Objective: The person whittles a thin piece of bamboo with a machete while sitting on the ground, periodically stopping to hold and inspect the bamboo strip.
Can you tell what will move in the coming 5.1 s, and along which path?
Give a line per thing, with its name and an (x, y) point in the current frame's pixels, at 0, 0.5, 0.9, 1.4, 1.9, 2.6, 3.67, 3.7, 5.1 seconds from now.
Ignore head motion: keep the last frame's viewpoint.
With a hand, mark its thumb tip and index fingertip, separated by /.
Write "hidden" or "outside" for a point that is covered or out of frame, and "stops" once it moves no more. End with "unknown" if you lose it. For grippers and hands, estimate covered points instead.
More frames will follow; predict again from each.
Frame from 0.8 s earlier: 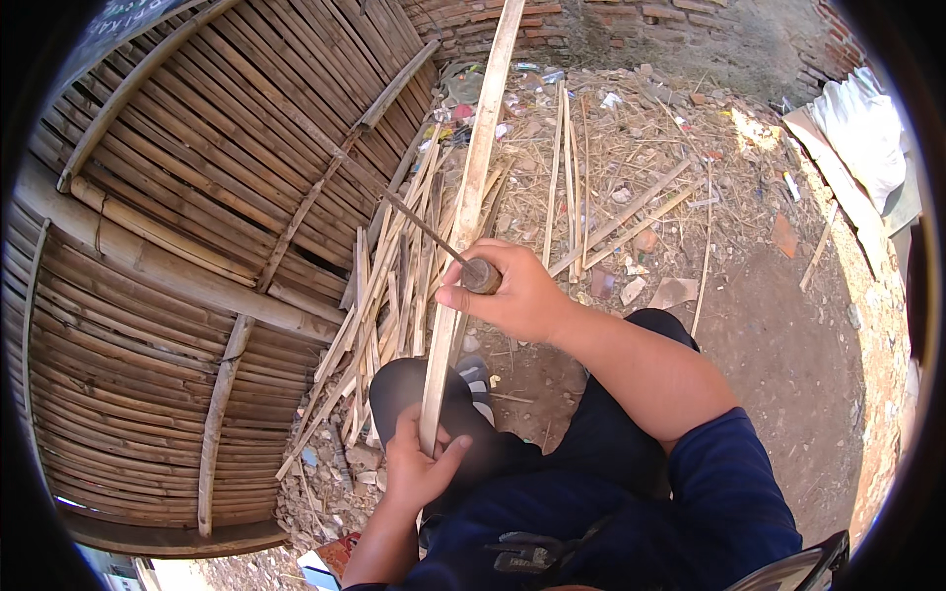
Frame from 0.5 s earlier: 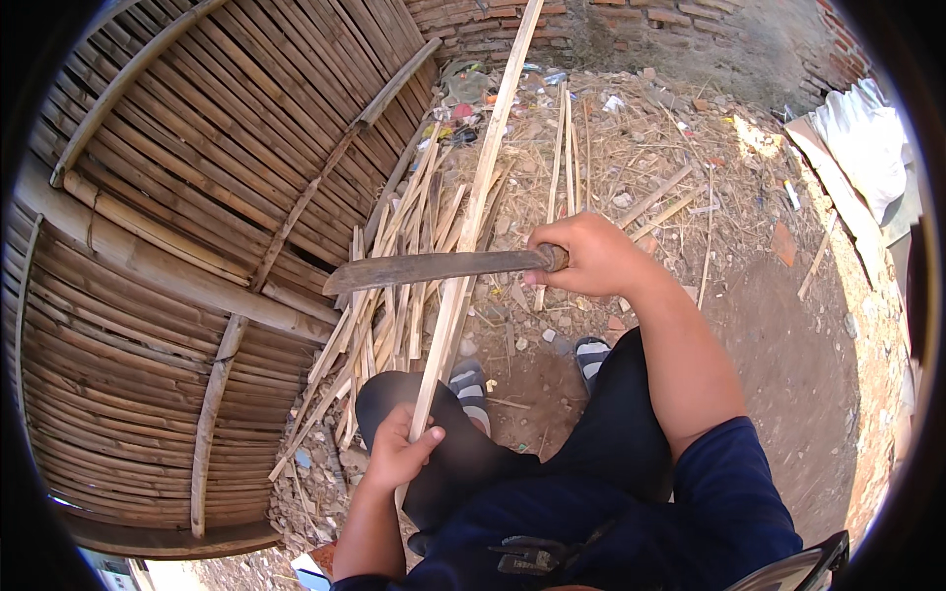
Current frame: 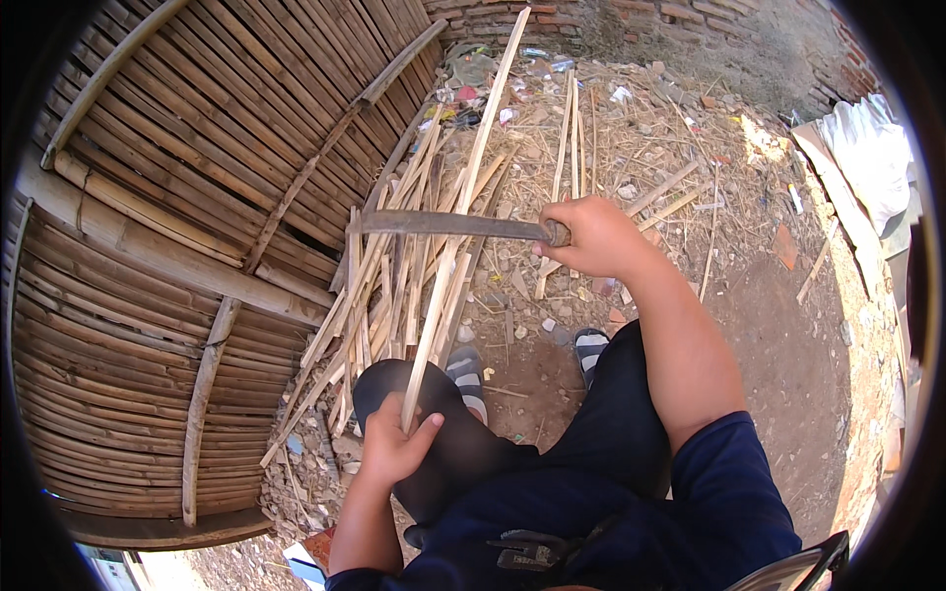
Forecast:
machete: (463, 225) (498, 191) (440, 305) (446, 341) (464, 252) (460, 277) (527, 161) (530, 158) (552, 143)
long pale bamboo strip: (460, 216) (482, 227) (483, 233) (485, 234) (485, 232) (487, 238) (493, 240) (494, 239) (503, 243)
left hand: (438, 419)/(416, 415) (447, 416)/(430, 396) (448, 419)/(428, 399) (452, 417)/(432, 396) (454, 418)/(434, 395) stops
right hand: (538, 253)/(549, 234) (557, 245)/(570, 226) (522, 304)/(528, 277) (523, 326)/(529, 294) (541, 283)/(549, 259) (540, 296)/(546, 269) (568, 223)/(584, 206) (568, 226)/(584, 209) (584, 217)/(597, 197)

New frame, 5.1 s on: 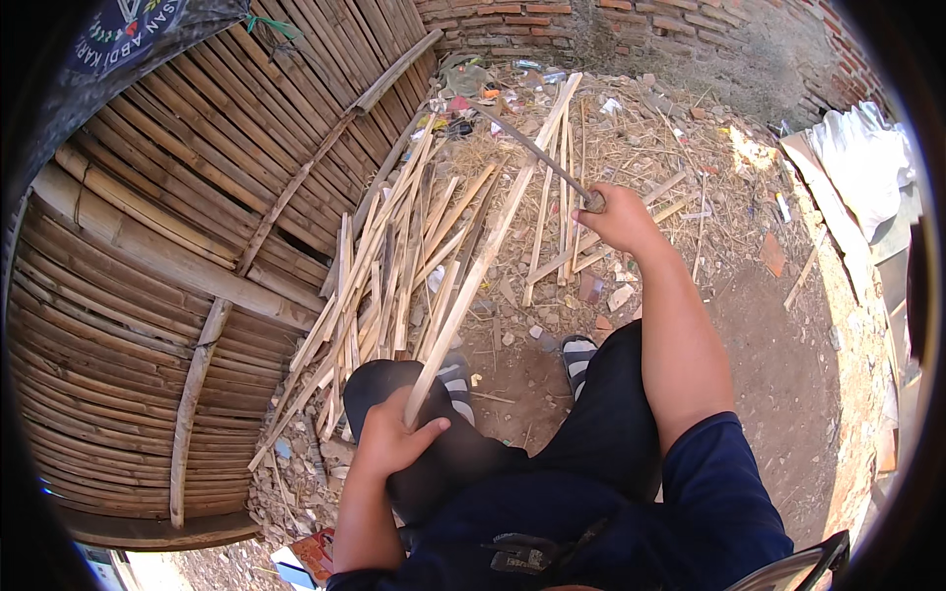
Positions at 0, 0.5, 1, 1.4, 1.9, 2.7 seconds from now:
machete: (538, 154) (447, 298) (452, 291) (544, 167) (438, 295) (512, 179)
long pale bamboo strip: (489, 250) (483, 245) (489, 251) (492, 253) (473, 249) (458, 268)
left hand: (445, 425)/(424, 395) (442, 424)/(419, 400) (446, 422)/(424, 398) (443, 418)/(423, 397) (433, 432)/(411, 408) (424, 448)/(404, 430)
right hand: (568, 225)/(582, 206) (528, 297)/(533, 275) (533, 304)/(538, 277) (564, 230)/(580, 219) (519, 304)/(523, 276) (553, 247)/(563, 224)

